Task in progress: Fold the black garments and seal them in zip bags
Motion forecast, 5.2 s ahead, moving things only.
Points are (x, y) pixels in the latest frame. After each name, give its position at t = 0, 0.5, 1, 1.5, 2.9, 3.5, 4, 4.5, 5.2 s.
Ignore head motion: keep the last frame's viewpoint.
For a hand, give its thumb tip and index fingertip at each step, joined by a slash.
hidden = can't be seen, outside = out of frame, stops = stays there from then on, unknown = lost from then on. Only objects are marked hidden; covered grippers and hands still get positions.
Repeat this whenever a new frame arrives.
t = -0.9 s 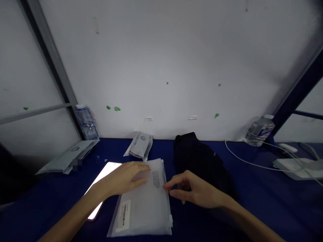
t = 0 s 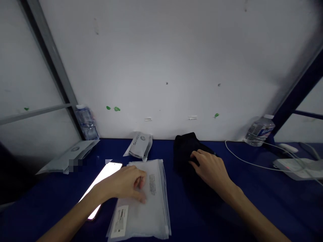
frosted zip bag with barcode sticker: (139, 146) (139, 146) (139, 146) (141, 142) (147, 151) (150, 150) (158, 171) (163, 171) (163, 178)
black garment with small white logo: (196, 163) (195, 164) (197, 163) (198, 163) (197, 160) (199, 155) stops
black garment with small red tag: hidden hidden hidden hidden (145, 153) (149, 151) (158, 170) (163, 170) (164, 174)
left hand: (145, 204)/(140, 190) (144, 206)/(153, 181) (137, 168)/(144, 167) (141, 157)/(148, 155) (130, 146)/(132, 140) (128, 145)/(128, 142) (141, 153)/(144, 152) (141, 156)/(146, 156) (145, 163)/(144, 164)
right hand: (192, 160)/(193, 160) (196, 149)/(195, 151) (189, 164)/(182, 163) (189, 164)/(182, 162) (202, 142)/(201, 141) (203, 144)/(202, 130) (178, 172)/(178, 170) (184, 169)/(184, 171) (172, 172)/(169, 162)

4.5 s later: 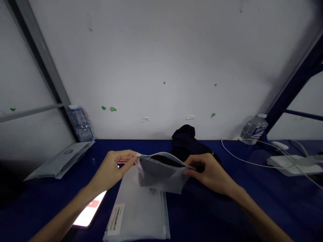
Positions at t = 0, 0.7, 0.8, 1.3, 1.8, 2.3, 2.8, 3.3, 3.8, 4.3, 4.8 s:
frosted zip bag with barcode sticker: (161, 173) (162, 181) (162, 180) (163, 179) (162, 183) (162, 181) (163, 182) (163, 182) (165, 181) (165, 186) (167, 185)
black garment with small red tag: (161, 171) (163, 176) (163, 176) (163, 175) (163, 178) (163, 176) (163, 177) (164, 177) (165, 176) (163, 183) (168, 179)
left hand: (138, 158)/(143, 157) (143, 165)/(142, 166) (143, 166)/(140, 168) (144, 169)/(141, 171) (147, 173)/(144, 175) (144, 168)/(142, 170) (144, 167)/(149, 169) (141, 168)/(156, 167) (145, 167)/(145, 166) (151, 176)/(147, 179) (148, 172)/(144, 177)
right hand: (182, 170)/(182, 172) (171, 174)/(167, 163) (171, 174)/(168, 165) (173, 174)/(170, 169) (172, 176)/(169, 172) (173, 173)/(169, 169) (173, 173)/(169, 169) (174, 174)/(169, 170) (176, 173)/(172, 169) (167, 174)/(160, 170) (175, 165)/(169, 165)

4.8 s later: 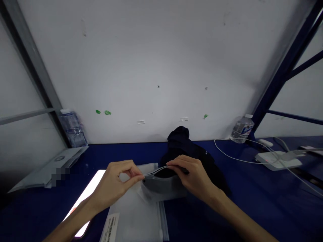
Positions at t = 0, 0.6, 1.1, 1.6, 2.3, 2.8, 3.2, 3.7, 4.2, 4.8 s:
left hand: (144, 174)/(141, 180) (141, 168)/(137, 173) (141, 168)/(138, 173) (141, 169)/(137, 173) (141, 169)/(138, 173) (141, 169)/(137, 173) (141, 167)/(137, 172) stops
right hand: (171, 166)/(165, 166) (174, 165)/(171, 159) (171, 179)/(175, 170) (171, 177)/(176, 169) (171, 181)/(177, 173) (178, 179)/(181, 173) (183, 174)/(179, 170) (182, 173)/(176, 169) (183, 173)/(180, 172) (182, 169)/(179, 171)

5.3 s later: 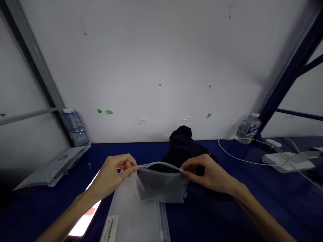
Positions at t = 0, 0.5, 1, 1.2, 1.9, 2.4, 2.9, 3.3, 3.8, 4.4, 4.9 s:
black garment with small red tag: (163, 179) (162, 179) (162, 178) (161, 178) (162, 177) (162, 178) (164, 180) (165, 176) (167, 173) (168, 175) (174, 171)
left hand: (139, 166)/(136, 170) (140, 166)/(137, 170) (139, 166)/(136, 171) (138, 165)/(133, 169) (140, 168)/(142, 170) (143, 178)/(140, 179) (145, 178)/(142, 175) (146, 190)/(149, 165) (149, 192)/(152, 175) (148, 186)/(148, 177) (150, 188)/(150, 180)
right hand: (184, 172)/(180, 174) (183, 174)/(179, 174) (183, 172)/(180, 173) (182, 172)/(180, 174) (177, 176)/(174, 175) (180, 171)/(180, 180) (173, 187)/(167, 174) (176, 177)/(175, 177) (178, 170)/(182, 174) (175, 179)/(177, 175) (180, 169)/(185, 173)

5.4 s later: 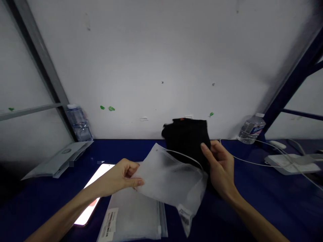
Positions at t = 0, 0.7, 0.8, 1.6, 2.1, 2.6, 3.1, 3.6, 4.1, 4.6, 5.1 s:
frosted zip bag with barcode sticker: (172, 183) (141, 183) (141, 183) (144, 187) (142, 188) (143, 190) (139, 185) (140, 184) (138, 193) (135, 202) (137, 201)
black garment with small red tag: (187, 141) (182, 147) (181, 147) (181, 147) (183, 152) stops
left hand: (146, 182)/(141, 185) (130, 149)/(130, 143) (134, 154)/(136, 151) (139, 218)/(146, 165) (139, 213)/(132, 204) (138, 191)/(139, 187) (130, 210)/(139, 171) (138, 180)/(141, 158) (136, 177)/(138, 159) (137, 177)/(140, 161) (137, 181)/(140, 162)
right hand: (202, 144)/(202, 148) (194, 146)/(193, 142) (193, 146)/(192, 142) (196, 144)/(192, 143) (199, 144)/(194, 140) (183, 170)/(174, 167) (164, 202)/(157, 206) (165, 204)/(156, 207) (165, 202)/(154, 199) (166, 215)/(156, 215) (168, 199)/(156, 201)

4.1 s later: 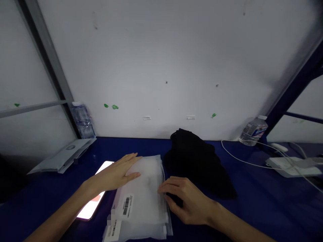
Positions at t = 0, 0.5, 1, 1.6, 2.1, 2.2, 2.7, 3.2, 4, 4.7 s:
frosted zip bag with barcode sticker: (142, 190) (140, 198) (141, 197) (141, 195) (139, 200) stops
black garment with small red tag: (186, 153) (186, 153) (186, 153) (186, 153) (186, 153) (186, 153) (186, 153) (184, 152) (177, 153) (177, 154)
left hand: (140, 174)/(141, 157) (141, 174)/(143, 158) (140, 178)/(144, 159) (141, 169)/(142, 153) (141, 172)/(142, 164) (141, 175)/(142, 168) (141, 192)/(142, 164) (140, 194)/(143, 165) stops
right hand: (169, 199)/(157, 196) (170, 211)/(160, 211) (171, 196)/(159, 198) (167, 188)/(158, 189) (166, 203)/(156, 202) (166, 202)/(156, 201) (172, 192)/(159, 189) (187, 154)/(184, 149) (177, 158)/(168, 151) (198, 154)/(198, 148)

